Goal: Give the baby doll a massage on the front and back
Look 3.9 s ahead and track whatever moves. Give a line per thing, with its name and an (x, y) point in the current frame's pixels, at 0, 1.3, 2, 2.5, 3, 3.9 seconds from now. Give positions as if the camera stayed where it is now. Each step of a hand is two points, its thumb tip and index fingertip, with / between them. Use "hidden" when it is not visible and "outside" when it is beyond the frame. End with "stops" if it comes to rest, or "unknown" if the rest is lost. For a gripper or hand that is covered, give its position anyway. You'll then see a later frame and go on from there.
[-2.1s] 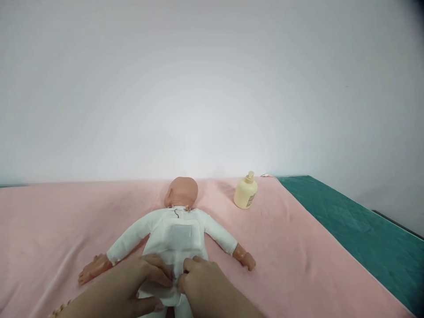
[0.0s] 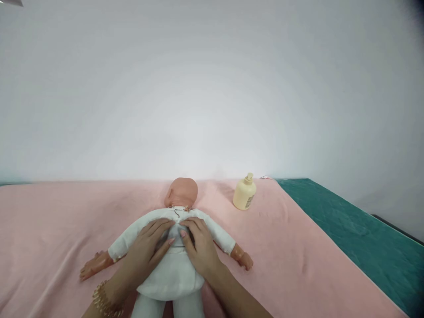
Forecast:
left hand: (171, 239)/(175, 225) (172, 232)/(176, 219) (163, 284)/(163, 286) unknown
right hand: (183, 230)/(178, 225) (179, 230)/(178, 219) (183, 262)/(177, 274) (178, 278)/(177, 302) (177, 266)/(171, 287) (183, 245)/(177, 257)

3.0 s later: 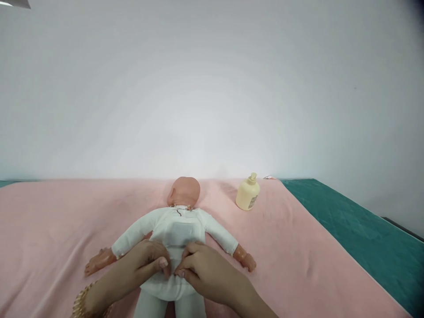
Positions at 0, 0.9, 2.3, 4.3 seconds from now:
left hand: (172, 259)/(168, 280) (165, 238)/(168, 258) (172, 238)/(177, 222) (172, 287)/(174, 293)
right hand: (179, 266)/(173, 287) (185, 245)/(179, 257) (184, 232)/(181, 220) unknown

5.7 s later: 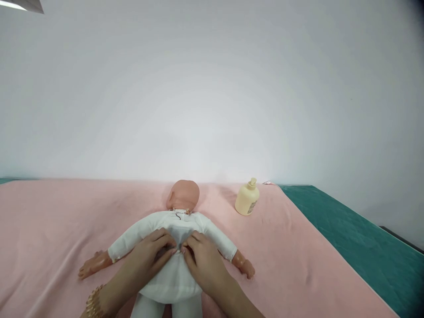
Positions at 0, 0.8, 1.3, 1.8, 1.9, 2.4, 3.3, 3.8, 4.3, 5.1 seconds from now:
left hand: (174, 247)/(176, 252) (170, 240)/(176, 227) (168, 238)/(175, 223) (168, 239)/(175, 224) (169, 240)/(175, 222) (170, 240)/(176, 223) (166, 241)/(171, 221) (167, 304)/(173, 303) unknown
right hand: (184, 247)/(180, 254) (183, 229)/(181, 233) (185, 230)/(180, 229) (184, 230)/(179, 227) (183, 230)/(180, 221) (182, 230)/(179, 222) (186, 230)/(184, 217) (170, 288)/(166, 311) (179, 278)/(173, 289) (183, 259)/(176, 275)

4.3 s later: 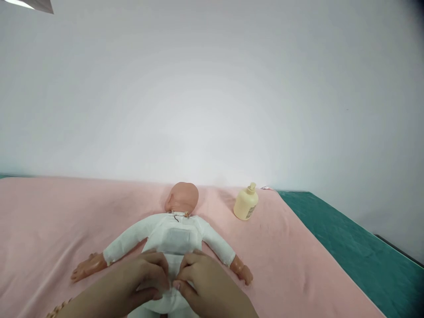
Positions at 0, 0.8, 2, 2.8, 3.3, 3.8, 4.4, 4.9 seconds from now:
right hand: (176, 283)/(170, 295) (180, 263)/(173, 279) (181, 233)/(177, 237) (182, 235)/(179, 226) (181, 234)/(177, 225) (180, 235)/(178, 224) (184, 264)/(175, 267) (170, 294)/(167, 310)

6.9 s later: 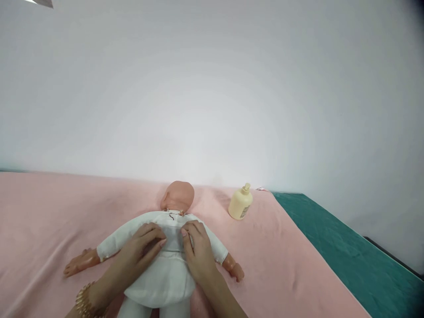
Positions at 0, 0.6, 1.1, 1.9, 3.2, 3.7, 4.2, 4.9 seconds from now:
left hand: (164, 240)/(165, 246) (164, 240)/(167, 228) (164, 241)/(168, 224) (163, 241)/(167, 222) (153, 300)/(161, 300) (153, 287)/(163, 289) (157, 272)/(166, 267) (163, 246)/(169, 236)
right hand: (183, 231)/(177, 237) (181, 230)/(174, 232) (179, 225)/(172, 225) (176, 228)/(173, 220) unknown

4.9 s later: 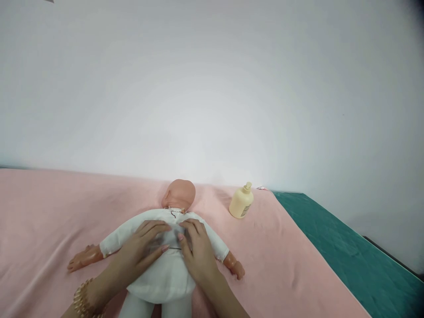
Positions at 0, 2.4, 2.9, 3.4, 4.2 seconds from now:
left hand: (165, 244)/(170, 233) (153, 300)/(159, 299) (149, 294)/(165, 289) (164, 273)/(167, 271) (168, 247)/(169, 257)

